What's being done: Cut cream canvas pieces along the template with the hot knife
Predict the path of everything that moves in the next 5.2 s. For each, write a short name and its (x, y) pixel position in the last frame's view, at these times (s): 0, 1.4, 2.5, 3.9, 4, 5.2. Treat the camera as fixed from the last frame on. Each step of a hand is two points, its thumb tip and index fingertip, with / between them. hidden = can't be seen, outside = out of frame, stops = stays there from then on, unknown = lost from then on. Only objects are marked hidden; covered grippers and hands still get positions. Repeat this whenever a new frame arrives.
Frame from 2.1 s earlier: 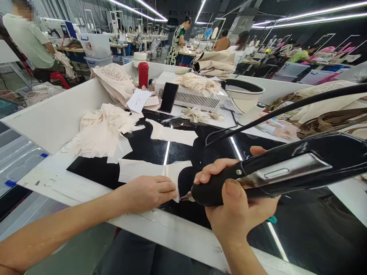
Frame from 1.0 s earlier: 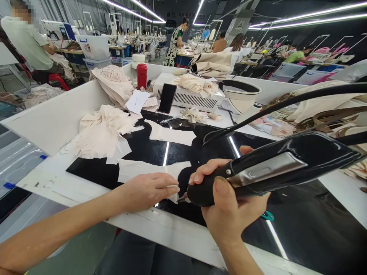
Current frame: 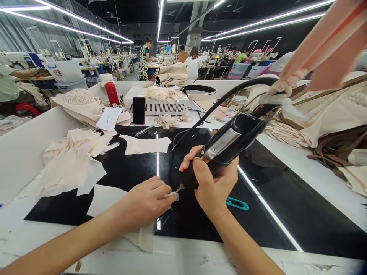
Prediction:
black hot knife tool: (225, 147) (224, 146) (226, 155) (228, 153) (228, 154) (220, 151)
left hand: (171, 202)/(176, 198) (169, 202)/(173, 196) (162, 200)/(168, 194) (157, 205)/(166, 205) stops
right hand: (191, 155)/(207, 151) (188, 156)/(207, 150) (189, 163)/(208, 155) (192, 160)/(211, 151) (190, 162)/(210, 152) (184, 159)/(202, 152)

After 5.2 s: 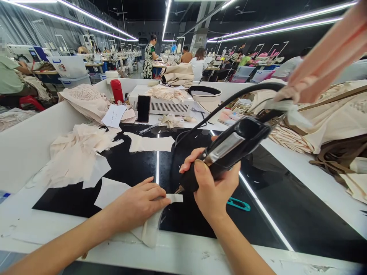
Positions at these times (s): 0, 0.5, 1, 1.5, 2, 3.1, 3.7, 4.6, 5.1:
black hot knife tool: (226, 151) (224, 151) (222, 159) (231, 160) (240, 174) (251, 195) (255, 193) (228, 162) (217, 155)
cream canvas piece: (130, 204) (129, 204) (128, 203) (129, 203) (133, 197) (136, 192) (137, 195) stops
left hand: (158, 203)/(169, 202) (157, 202)/(169, 202) (156, 202)/(169, 202) (156, 201)/(169, 201) (140, 206)/(160, 196) (144, 206)/(162, 200) (168, 252)/(171, 212) (171, 259)/(172, 214) (169, 258)/(173, 215)
right hand: (190, 157)/(208, 152) (192, 158)/(208, 153) (188, 165)/(204, 158) (194, 165)/(213, 156) (194, 176)/(220, 167) (191, 193)/(224, 188) (197, 193)/(229, 172) (187, 167)/(211, 149) (182, 161)/(204, 145)

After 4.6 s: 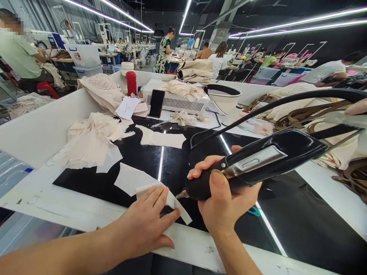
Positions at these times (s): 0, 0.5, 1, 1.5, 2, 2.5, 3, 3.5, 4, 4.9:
black hot knife tool: (255, 164) (242, 156) (235, 157) (236, 156) (228, 152) (239, 142) (291, 168) (290, 174) (290, 177) (285, 173)
cream canvas piece: (146, 186) (146, 187) (147, 185) (148, 185) (148, 186) (155, 193) (166, 207) (167, 193) (164, 190) (164, 193)
left hand: (174, 250)/(179, 209) (172, 248)/(180, 210) (172, 232)/(176, 204) (168, 237)/(172, 205) (167, 237)/(173, 205) (139, 190)/(153, 194) (167, 211)/(160, 210) (180, 210)/(184, 212) (187, 213)/(187, 206) (183, 213)/(187, 206)
right hand: (208, 164)/(234, 150) (202, 158)/(227, 144) (193, 160)/(217, 153) (194, 158)/(223, 146) (190, 154)/(210, 150) (197, 150)/(216, 138) (233, 168)/(244, 155) (237, 173)/(247, 161) (233, 175)/(244, 163) (231, 173)/(244, 161)

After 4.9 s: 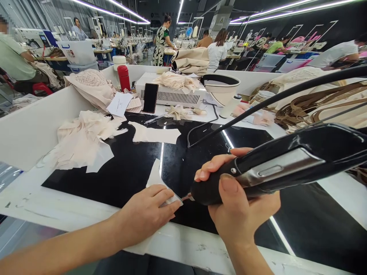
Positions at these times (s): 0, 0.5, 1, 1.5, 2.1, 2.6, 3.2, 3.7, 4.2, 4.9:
black hot knife tool: (276, 167) (265, 159) (257, 157) (244, 152) (252, 156) (248, 156) (237, 154) (230, 155) (258, 164) (254, 166)
cream canvas piece: (158, 189) (158, 191) (160, 191) (161, 190) (156, 214) (160, 191) stops
left hand: (176, 209)/(181, 202) (171, 209)/(180, 202) (173, 210)/(181, 202) (174, 211)/(181, 203) (163, 200)/(163, 191) (176, 221)/(178, 206) (172, 229)/(179, 208) stops
right hand: (218, 168)/(234, 155) (213, 161)/(225, 149) (204, 157)/(220, 147) (197, 154)/(213, 144) (198, 158)/(215, 147) (195, 160)/(214, 148) (188, 160)/(209, 150) (185, 160)/(205, 154) (204, 164)/(221, 153) (204, 164)/(220, 154)

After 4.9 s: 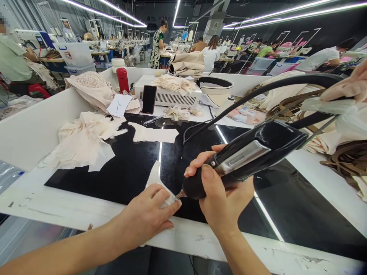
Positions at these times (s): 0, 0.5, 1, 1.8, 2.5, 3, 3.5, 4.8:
black hot knife tool: (244, 159) (250, 162) (248, 166) (221, 144) (214, 142) (217, 144) (212, 143) (199, 134)
cream canvas piece: (158, 189) (162, 207) (162, 207) (165, 208) (159, 208) (158, 204) stops
left hand: (173, 225)/(179, 201) (166, 206)/(166, 193) (163, 209)/(170, 196) (165, 211)/(170, 198) (157, 186)/(167, 185) (145, 176)/(161, 180) (145, 185)/(165, 189) (146, 184)/(164, 190)
right hand: (201, 159)/(215, 149) (204, 166)/(218, 155) (207, 169)/(221, 156) (190, 151)/(205, 142) (185, 150)/(202, 141) (186, 152)/(201, 142) (183, 152)/(200, 142) (180, 139)/(196, 133)

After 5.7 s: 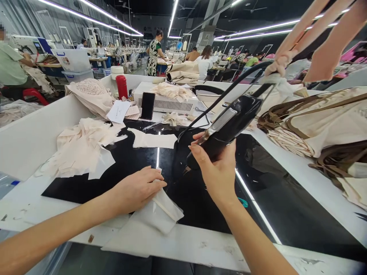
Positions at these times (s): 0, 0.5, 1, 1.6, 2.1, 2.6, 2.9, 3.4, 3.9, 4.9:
black hot knife tool: (225, 130) (279, 146) stops
cream canvas piece: (154, 215) (160, 206) (153, 211) (154, 229) (152, 235) (151, 234) (150, 233) (150, 233) (150, 234) (151, 236)
teal thread snips: (243, 202) (243, 202) (241, 204) (226, 228) (208, 236) (195, 227) (192, 223) (190, 221) (190, 224) (188, 225)
left hand: (157, 188)/(165, 185) (170, 193)/(165, 196) (169, 195)/(162, 193) (186, 209)/(179, 209) (185, 225)/(185, 219) (180, 219)/(182, 219) (176, 216)/(179, 219) (176, 216)/(177, 224) (176, 216)/(176, 225) (180, 219)/(162, 229)
right hand: (188, 143)/(203, 136) (224, 197)/(218, 182) (226, 195)/(226, 204) (210, 205)/(192, 196) (200, 217)/(183, 206) (191, 218)/(175, 207) (188, 215)/(173, 206) (188, 214)/(172, 205) stops

